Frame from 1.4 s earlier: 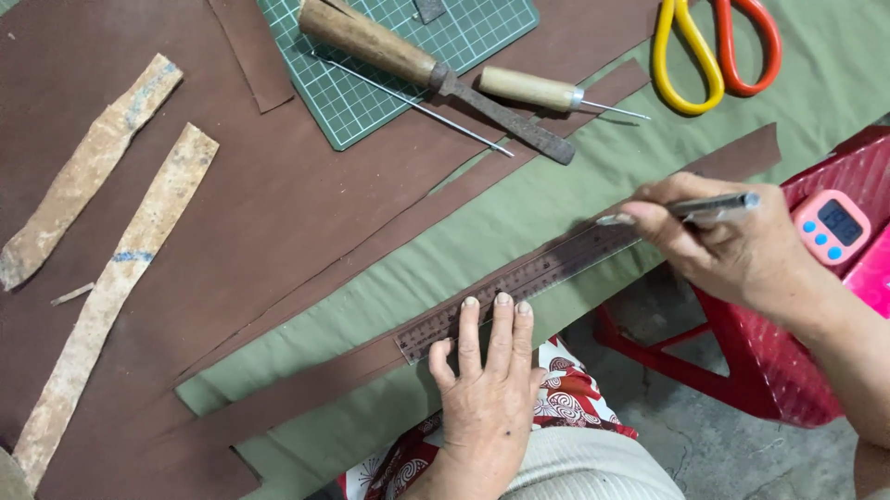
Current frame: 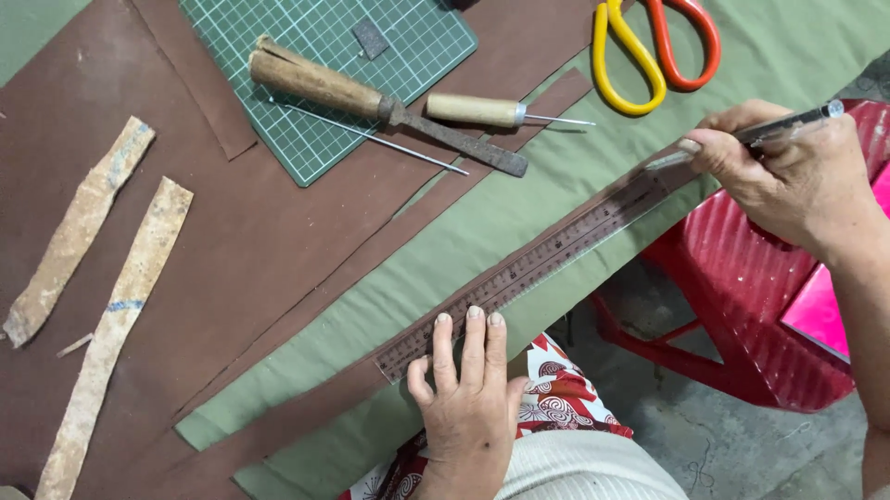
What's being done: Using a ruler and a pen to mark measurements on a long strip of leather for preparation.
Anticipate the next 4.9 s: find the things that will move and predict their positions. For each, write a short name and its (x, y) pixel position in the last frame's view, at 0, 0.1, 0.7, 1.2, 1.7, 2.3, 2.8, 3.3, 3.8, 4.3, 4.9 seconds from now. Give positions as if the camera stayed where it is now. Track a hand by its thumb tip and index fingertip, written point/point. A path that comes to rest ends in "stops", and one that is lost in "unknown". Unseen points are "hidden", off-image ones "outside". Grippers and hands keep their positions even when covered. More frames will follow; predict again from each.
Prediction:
clear plastic ruler: (521, 276) (522, 275) (520, 276) (524, 270) (494, 335) (534, 349) (554, 325) (548, 297) (544, 295) (543, 292) (538, 288)
silver pen: (748, 136) (773, 141) (648, 180) (650, 181) (660, 247) (703, 247) (755, 205) (732, 189) (724, 182) (722, 185) (711, 186)
long brown leather strip: (466, 303) (466, 303) (466, 303) (464, 310) (377, 377) (329, 404) stops
left hand: (522, 374)/(494, 316) (524, 374)/(494, 317) (308, 433)/(261, 400) (299, 464)/(286, 444) outside (400, 444)/(353, 414) (436, 397)/(417, 384) (440, 378)/(419, 356) (436, 371)/(421, 357) (428, 360)/(417, 358) (429, 362)/(419, 350)
right hand: (691, 141)/(701, 137) (716, 133)/(719, 138) (639, 227)/(641, 171) (647, 232)/(642, 169) (638, 285)/(621, 266) (662, 276)/(650, 263) (704, 236)/(698, 224) (678, 216)/(673, 200) (674, 209)/(670, 199) (673, 204)/(671, 191) (665, 202)/(668, 192)

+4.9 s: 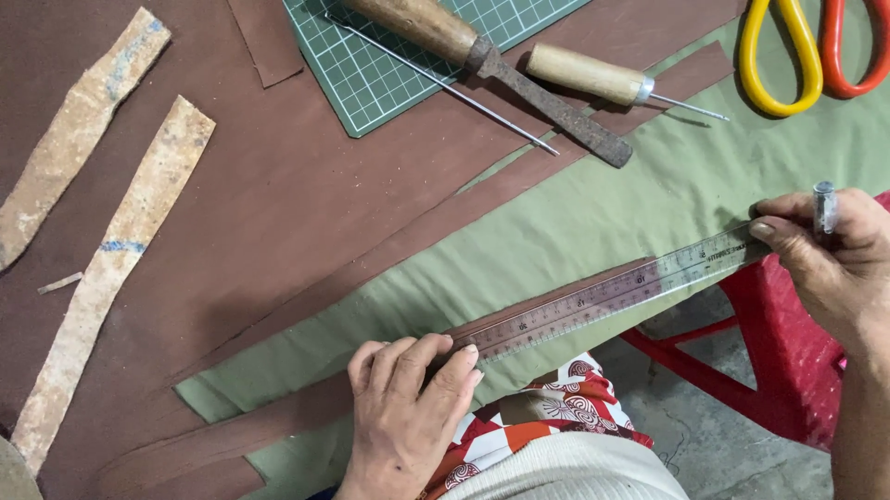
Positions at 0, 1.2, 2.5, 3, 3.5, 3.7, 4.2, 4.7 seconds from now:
clear plastic ruler: (602, 296) (601, 296) (588, 296) (585, 302) (580, 301) (581, 305) stops
silver pen: (823, 212) (757, 241) (696, 266) (838, 338) (633, 334) (615, 316) (605, 316) (667, 294)
left hand: (470, 360)/(470, 353) (478, 363)/(479, 353) (584, 369)/(572, 315) (571, 379)/(572, 312) (574, 382)/(573, 321) (579, 380)/(572, 324) (574, 380)/(574, 325) (567, 364)/(571, 318)
right hand: (759, 219)/(765, 209) (735, 246)/(750, 224) (649, 295)/(686, 263) (780, 324)/(707, 293) (564, 351)/(576, 323) (551, 331)/(563, 302) (535, 322)/(558, 303) (592, 294)/(611, 283)

